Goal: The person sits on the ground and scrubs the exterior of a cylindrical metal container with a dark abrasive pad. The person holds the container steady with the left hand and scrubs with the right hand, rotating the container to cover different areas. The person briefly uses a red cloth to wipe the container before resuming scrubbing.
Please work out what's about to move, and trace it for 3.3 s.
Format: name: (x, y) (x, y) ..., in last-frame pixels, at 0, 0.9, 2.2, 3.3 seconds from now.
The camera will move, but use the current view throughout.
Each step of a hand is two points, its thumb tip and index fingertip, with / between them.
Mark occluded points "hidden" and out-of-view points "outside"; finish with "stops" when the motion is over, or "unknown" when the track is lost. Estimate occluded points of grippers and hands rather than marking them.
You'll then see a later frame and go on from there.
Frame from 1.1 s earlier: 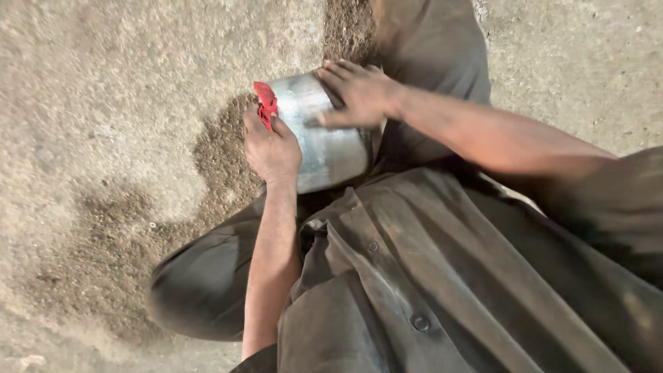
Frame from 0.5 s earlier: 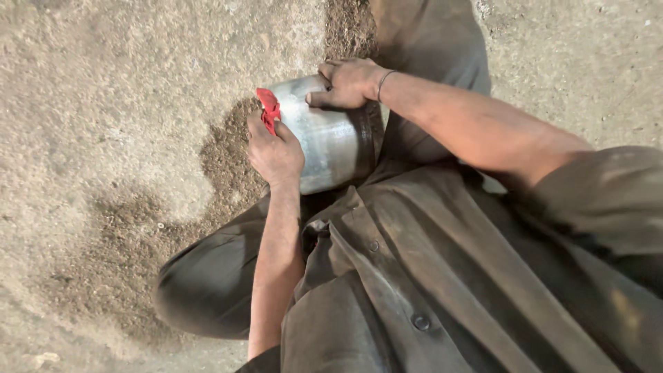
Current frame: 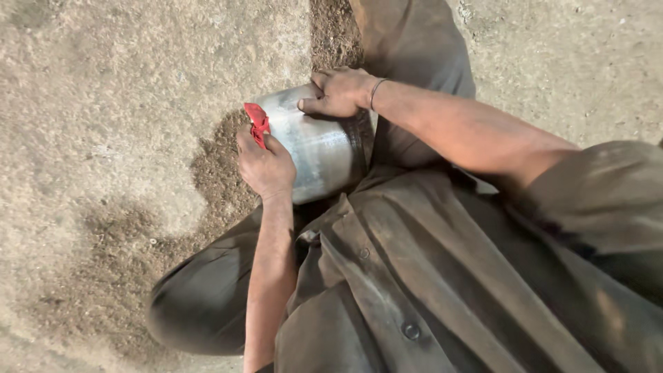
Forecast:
red cloth: (257, 123) (256, 124) (256, 129) (251, 98)
left hand: (266, 134)/(249, 123) (265, 135)/(250, 125) (266, 136)/(259, 141) (260, 114)/(254, 119)
right hand: (300, 110)/(315, 74) (320, 135)/(331, 86) (310, 135)/(323, 79) (314, 186)/(299, 113)

